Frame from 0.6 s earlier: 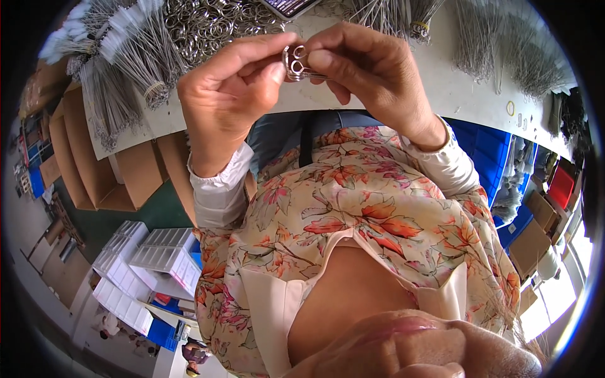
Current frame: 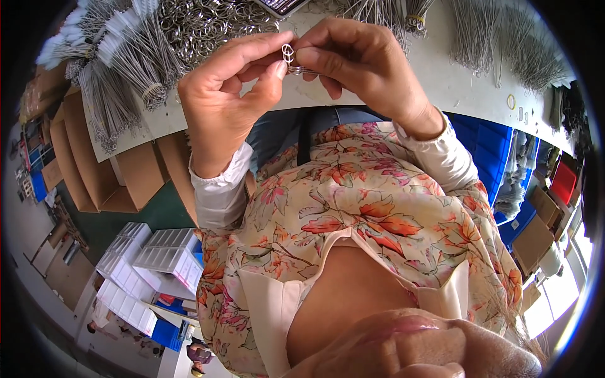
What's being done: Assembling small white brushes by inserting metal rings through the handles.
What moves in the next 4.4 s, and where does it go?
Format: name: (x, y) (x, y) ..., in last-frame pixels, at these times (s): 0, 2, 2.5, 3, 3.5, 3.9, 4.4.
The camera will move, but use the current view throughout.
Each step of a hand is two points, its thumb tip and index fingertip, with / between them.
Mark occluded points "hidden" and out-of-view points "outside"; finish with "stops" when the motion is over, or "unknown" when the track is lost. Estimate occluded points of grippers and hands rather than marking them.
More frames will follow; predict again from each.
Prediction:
metal ring with small white brushes: (297, 64) (351, 74) stops
single white brush with wire handle: hidden hidden hidden (78, 62) (84, 95) (110, 98) (190, 72)
left hand: (280, 65)/(283, 34) (155, 28)/(145, 36) (141, 31)/(139, 38) (79, 63)/(83, 48) (92, 97)/(106, 79) (109, 102)/(128, 83) (192, 71)/(220, 66)
right hand: (308, 53)/(299, 52) (337, 48)/(334, 39) outside (490, 1)/(491, 2) unknown

